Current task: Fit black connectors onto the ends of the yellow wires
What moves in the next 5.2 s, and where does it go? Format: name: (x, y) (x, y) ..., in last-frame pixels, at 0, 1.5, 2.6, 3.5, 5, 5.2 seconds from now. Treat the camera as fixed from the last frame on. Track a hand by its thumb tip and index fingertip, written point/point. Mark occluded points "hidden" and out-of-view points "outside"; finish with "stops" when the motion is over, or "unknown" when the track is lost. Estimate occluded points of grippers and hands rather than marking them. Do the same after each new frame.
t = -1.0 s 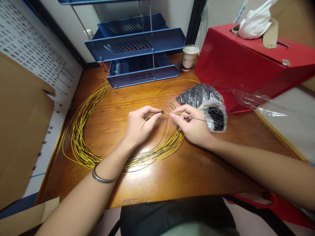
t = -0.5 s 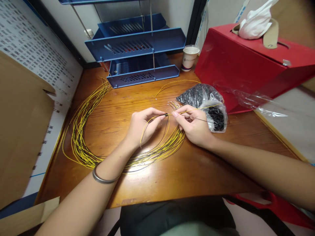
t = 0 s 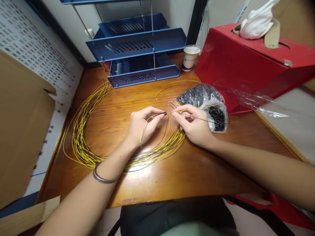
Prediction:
left hand: (166, 116)/(164, 115) (167, 118)/(166, 117) (168, 118)/(167, 118) (168, 115)/(166, 118) (171, 120)/(167, 118) (171, 119)/(167, 117)

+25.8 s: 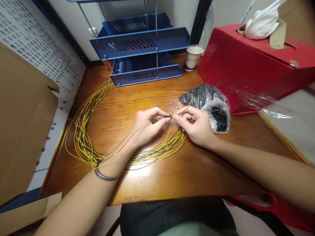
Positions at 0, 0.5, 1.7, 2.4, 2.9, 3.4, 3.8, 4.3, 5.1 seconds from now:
right hand: (171, 117)/(175, 118) (173, 115)/(174, 116) (174, 114)/(176, 116) (176, 115)/(176, 116) (176, 112)/(178, 116) stops

